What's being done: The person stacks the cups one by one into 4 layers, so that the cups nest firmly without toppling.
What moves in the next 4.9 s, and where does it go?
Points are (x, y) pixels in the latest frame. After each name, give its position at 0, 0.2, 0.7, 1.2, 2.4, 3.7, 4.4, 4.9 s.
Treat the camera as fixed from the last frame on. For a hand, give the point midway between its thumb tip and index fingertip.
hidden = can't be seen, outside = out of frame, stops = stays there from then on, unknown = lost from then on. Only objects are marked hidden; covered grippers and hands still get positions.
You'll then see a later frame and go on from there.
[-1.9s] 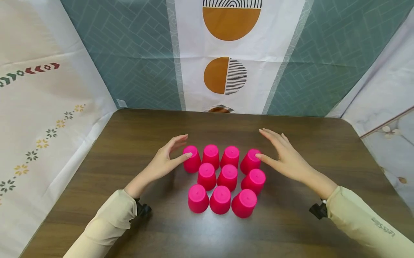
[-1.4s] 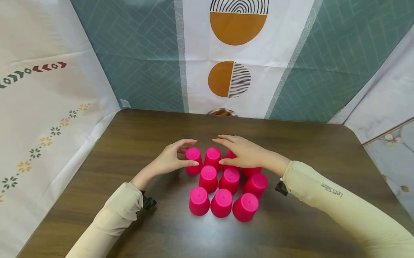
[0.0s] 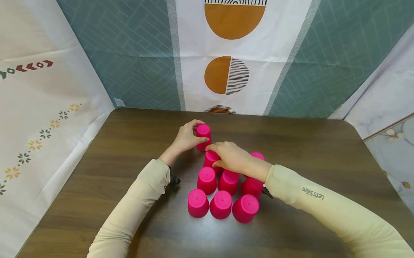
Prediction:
pink plastic cup: (212, 159) (212, 159) (212, 159) (212, 150) (217, 139) (221, 140) stops
pink plastic cup: (231, 161) (231, 161) (231, 161) (231, 161) (231, 161) (231, 161) (236, 160) (240, 146)
pink plastic cup: (256, 158) (256, 158) (256, 158) (256, 158) (256, 158) (256, 158) (262, 160) (265, 159)
left hand: (203, 131) (203, 130) (204, 129) (204, 129) (202, 129) (234, 146) (238, 160) (241, 143)
right hand: (208, 159) (207, 159) (208, 158) (212, 145) (216, 134) (238, 139) (253, 162) (255, 164)

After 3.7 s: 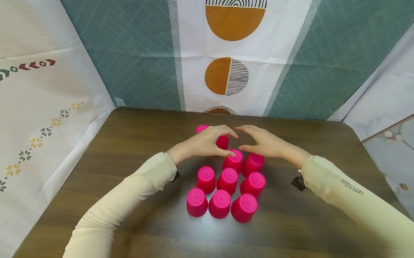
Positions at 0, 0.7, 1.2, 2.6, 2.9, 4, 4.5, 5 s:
pink plastic cup: (233, 160) (235, 160) (239, 146) (240, 139) stops
pink plastic cup: (253, 164) (259, 161) (261, 161) (260, 161) (259, 161) (256, 141) stops
left hand: (233, 146) (237, 159) (240, 144) (242, 136) (241, 136) (202, 173) (205, 177) (206, 178)
right hand: (237, 139) (252, 162) (254, 164) (255, 163) (256, 160) (254, 135) stops

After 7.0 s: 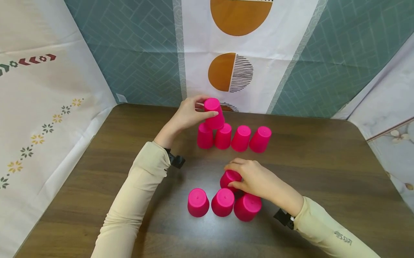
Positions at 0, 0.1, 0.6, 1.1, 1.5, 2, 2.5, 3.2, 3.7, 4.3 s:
pink plastic cup: (230, 180) (230, 180) (231, 180) (232, 180) (232, 181) (233, 179) (237, 157) (240, 120) (241, 113) (240, 123)
left hand: (213, 107) (214, 107) (216, 107) (217, 108) (214, 109) (205, 159) (200, 200) (197, 204) stops
right hand: (226, 179) (226, 179) (226, 179) (226, 179) (227, 179) (228, 178) (236, 154) (241, 113) (241, 105) (240, 115)

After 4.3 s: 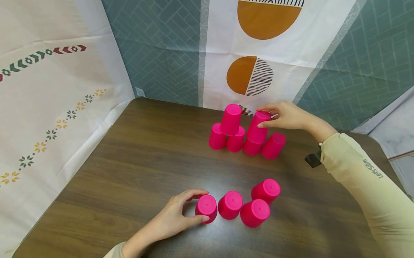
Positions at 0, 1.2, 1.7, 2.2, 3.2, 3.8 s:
pink plastic cup: (206, 209) (206, 209) (206, 203) (213, 167) (291, 127) (289, 124)
left hand: (206, 207) (206, 208) (205, 200) (213, 163) (291, 125) (293, 118)
right hand: (257, 119) (251, 116) (254, 116) (280, 134) (276, 192) (270, 189)

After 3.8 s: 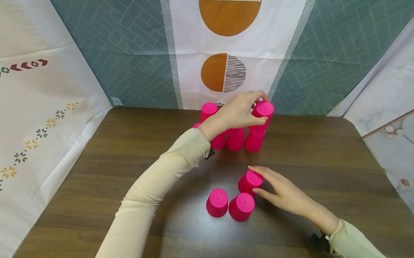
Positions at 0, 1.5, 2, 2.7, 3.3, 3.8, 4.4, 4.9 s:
pink plastic cup: (250, 182) (253, 184) (253, 183) (254, 173) (239, 122) (225, 93) (212, 97) (211, 99)
pink plastic cup: (261, 117) (252, 120) stops
left hand: (264, 111) (254, 113) (251, 119) (225, 191) (217, 203) stops
right hand: (250, 182) (252, 184) (253, 184) (257, 170) (245, 113) (229, 81) (217, 83) (218, 85)

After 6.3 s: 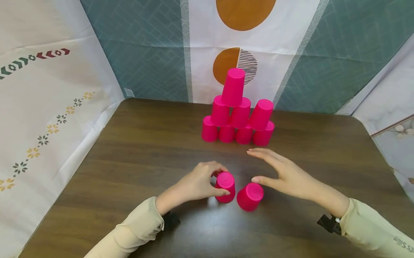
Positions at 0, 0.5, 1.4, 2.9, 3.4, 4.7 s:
pink plastic cup: (225, 187) (240, 161) (276, 90) (260, 88) stops
pink plastic cup: (250, 196) (250, 196) (259, 207) (264, 209) (265, 209) (266, 166)
left hand: (227, 185) (239, 159) (279, 81) (262, 78) (265, 75) (261, 169)
right hand: (250, 167) (257, 192) (260, 208) (265, 208) (264, 208) (271, 165)

